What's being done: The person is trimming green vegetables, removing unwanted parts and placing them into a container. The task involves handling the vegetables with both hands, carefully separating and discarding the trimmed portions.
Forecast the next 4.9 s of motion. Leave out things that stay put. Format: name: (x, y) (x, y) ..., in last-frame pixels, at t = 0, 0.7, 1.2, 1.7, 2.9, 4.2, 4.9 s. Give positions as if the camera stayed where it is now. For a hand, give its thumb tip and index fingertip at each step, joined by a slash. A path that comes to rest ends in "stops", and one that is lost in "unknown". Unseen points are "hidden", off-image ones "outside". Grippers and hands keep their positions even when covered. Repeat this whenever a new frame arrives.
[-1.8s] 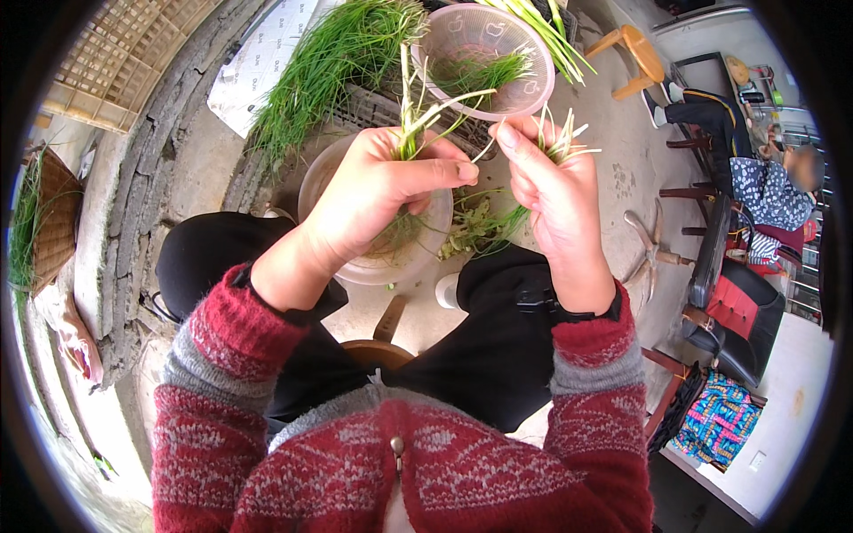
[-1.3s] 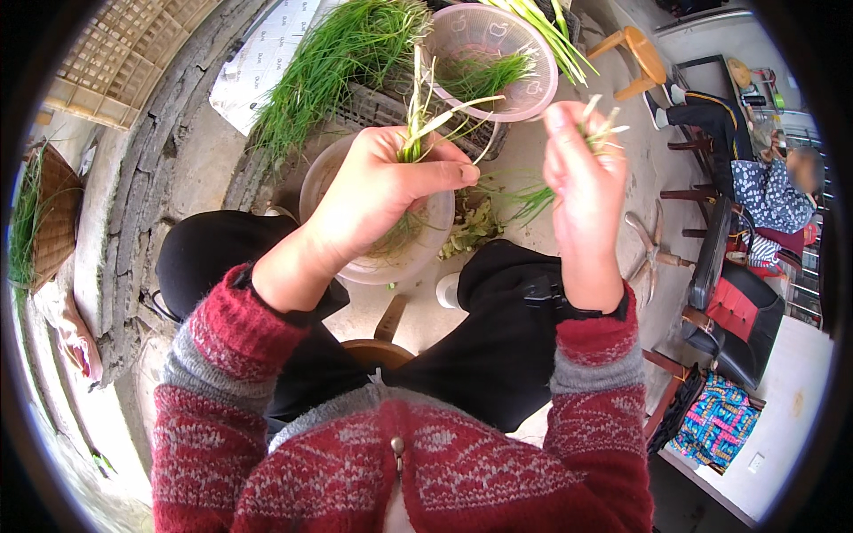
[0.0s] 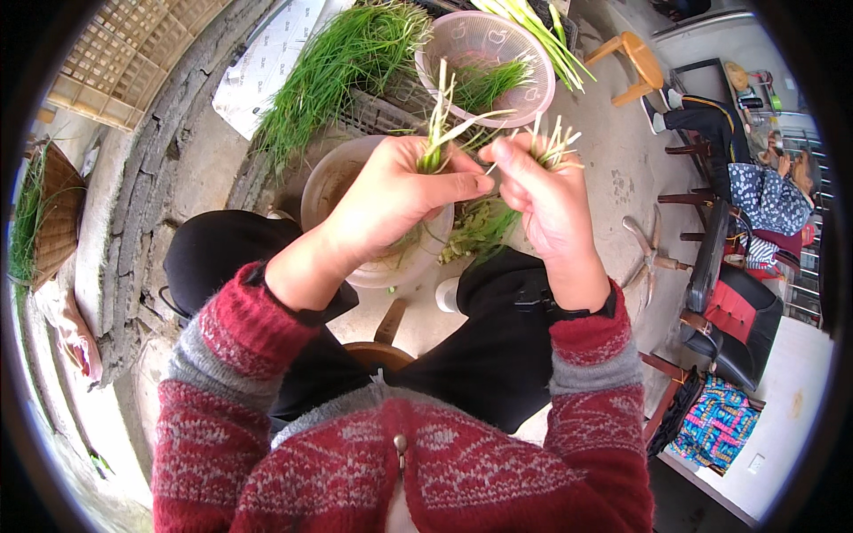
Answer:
bunch of untrimmed thin green onions: (431, 157) (451, 162) (444, 167) (352, 147) (458, 163) (441, 153) (423, 138)
bunch of trimmed thin green onions: (536, 173) (514, 186) (522, 180) (581, 210) (546, 169) (549, 188) (547, 168)
left hand: (482, 186)/(485, 187) (447, 200)/(495, 154) (450, 131)/(471, 141) (339, 104)/(351, 108) (476, 183)/(498, 169) (492, 173)/(505, 171) (475, 149)/(480, 149)
right hand: (503, 141)/(489, 152) (512, 129)/(488, 147) (489, 144)/(480, 142) (645, 140)/(625, 137) (515, 131)/(499, 126) (561, 128)/(533, 135) (503, 147)/(493, 136)

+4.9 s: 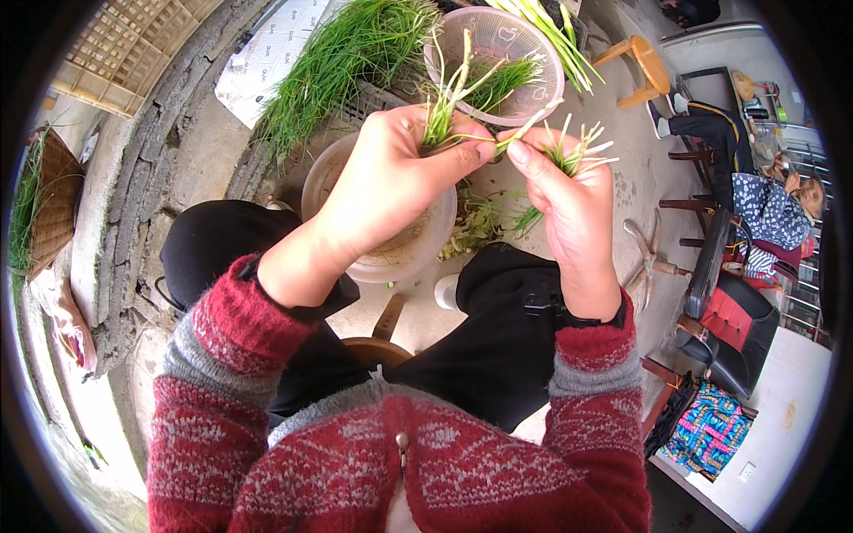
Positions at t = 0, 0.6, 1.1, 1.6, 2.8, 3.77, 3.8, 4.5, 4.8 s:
bunch of untrimmed thin green onions: (436, 133) (438, 134) (371, 104) (430, 137) (406, 123) (393, 144) (393, 136) (461, 145) (465, 161)
bunch of trimmed thin green onions: (560, 171) (564, 177) (598, 191) (562, 169) (548, 173) (597, 182) (602, 184) (569, 164) (571, 169)
left hand: (489, 148)/(493, 148) (483, 155)/(487, 160) (420, 96)/(424, 107) (471, 152)/(479, 166) (444, 118)/(457, 140) (426, 166)/(425, 165) (425, 155)/(426, 155) (479, 161)/(497, 169) (491, 187)/(506, 186)
right hand: (516, 147)/(506, 135) (544, 138)/(530, 136) (615, 133)/(601, 126) (523, 145)/(512, 127) (504, 151)/(499, 157) (679, 143)/(660, 133) (683, 147)/(666, 139) (532, 130)/(524, 121) (540, 128)/(530, 122)

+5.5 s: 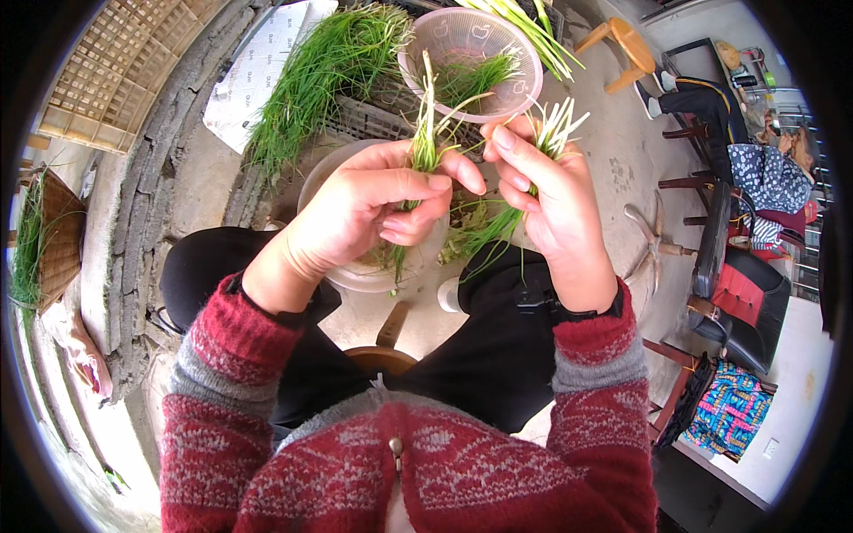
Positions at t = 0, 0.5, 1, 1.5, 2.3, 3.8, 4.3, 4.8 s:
bunch of untrimmed thin green onions: (422, 160) (407, 155) (422, 151) (414, 146) (402, 141) (317, 129) (298, 121) (384, 202)
bunch of trimmed thin green onions: (536, 180) (543, 199) (511, 180) (535, 184) (524, 190) (582, 176) (646, 210) (660, 208)
left hand: (441, 178)/(473, 188) (427, 168)/(457, 164) (443, 162)/(466, 148) (434, 160)/(456, 155) (428, 153)/(442, 153) (335, 90)/(351, 89) (342, 93)/(338, 91) (439, 267)/(465, 249)
right hand: (502, 131)/(485, 127) (534, 169)/(521, 155) (469, 149)/(452, 143) (527, 120)/(515, 118) (526, 139)/(508, 126) (656, 79)/(658, 128) (754, 90)/(753, 162) unknown

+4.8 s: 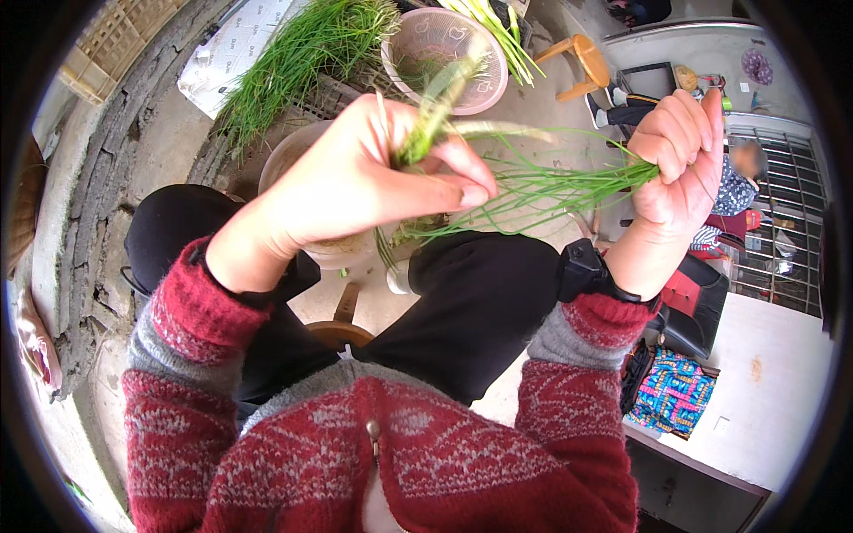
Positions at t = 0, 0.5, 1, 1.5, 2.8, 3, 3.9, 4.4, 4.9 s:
bunch of untrimmed thin green onions: (414, 147) (432, 169) (425, 156) (408, 122) (359, 92) (378, 94) (361, 97) (412, 125) (388, 99)
bunch of trimmed thin green onions: (616, 180) (606, 170) (600, 169) hidden (636, 185) (640, 176) (619, 147) (597, 146) (604, 140)
left hand: (457, 203)/(478, 191) (473, 198)/(489, 183) (461, 188)/(472, 184) (458, 154)/(466, 154) (421, 85)/(423, 97) (432, 90)/(449, 111) (449, 135)/(457, 130) (464, 155)/(478, 144) (452, 125)/(461, 126)
right hand: (714, 95)/(709, 150) (700, 77)/(701, 136) (696, 74)/(695, 133) unknown

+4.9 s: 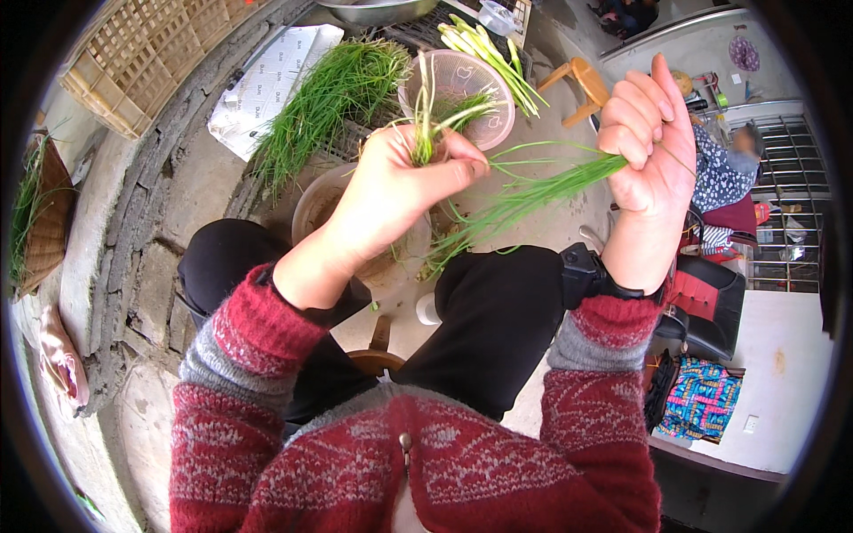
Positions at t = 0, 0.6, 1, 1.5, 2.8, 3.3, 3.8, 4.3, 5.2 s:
bunch of untrimmed thin green onions: (422, 149) (366, 119) (447, 177) (407, 144) (384, 141) (437, 182) (429, 180) (384, 152) (443, 179)
bunch of trimmed thin green onions: (597, 166) (604, 159) (568, 152) (581, 149) (647, 169) (651, 165) (646, 164) (637, 167) (568, 142)
left hand: (474, 168)/(482, 168) (435, 116)/(433, 109) (487, 192)/(492, 187) (455, 144)/(460, 137) (429, 128)/(444, 138) (487, 221)/(492, 213) (471, 211)/(481, 207) (444, 150)/(438, 145) (491, 179)/(490, 160)

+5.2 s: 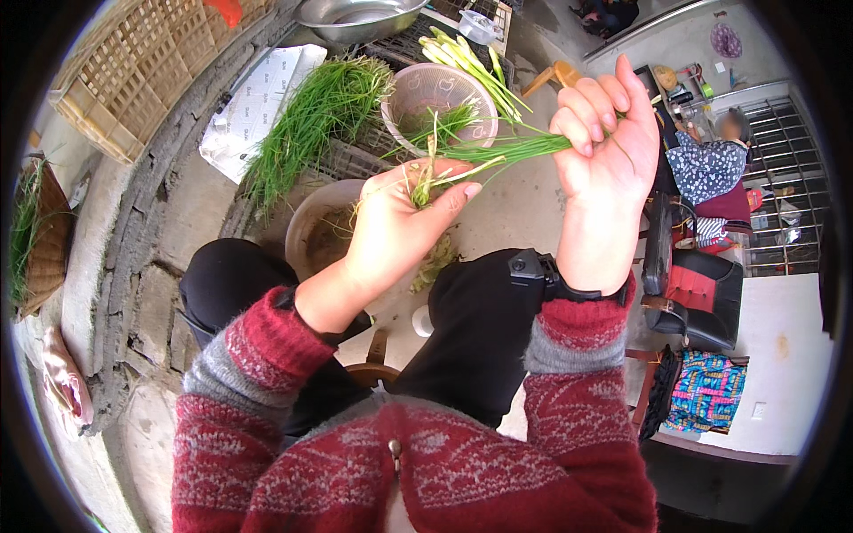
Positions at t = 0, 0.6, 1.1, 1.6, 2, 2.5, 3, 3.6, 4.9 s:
bunch of untrimmed thin green onions: (421, 193) (367, 160) (313, 152) (308, 167) (321, 157) (423, 146) (450, 186) (425, 183) (396, 187)
bunch of trimmed thin green onions: (540, 147) (574, 164) (633, 208) (509, 99) (449, 132) (456, 120) stops
left hand: (468, 190)/(466, 171) (423, 156)/(421, 159) (355, 122)/(344, 119) (333, 135)/(330, 135) (349, 143)/(346, 140) (429, 151)/(444, 140) (459, 178)/(480, 169) (437, 182)/(452, 166) (411, 171)/(422, 163)
right hand: (628, 60)/(627, 110) (658, 86)/(660, 133) (715, 126)/(708, 171) (571, 43)/(569, 71) (478, 94)/(463, 109) (544, 119)/(513, 126) (496, 193)/(487, 168) (454, 167)/(456, 163) (556, 149)/(551, 144)

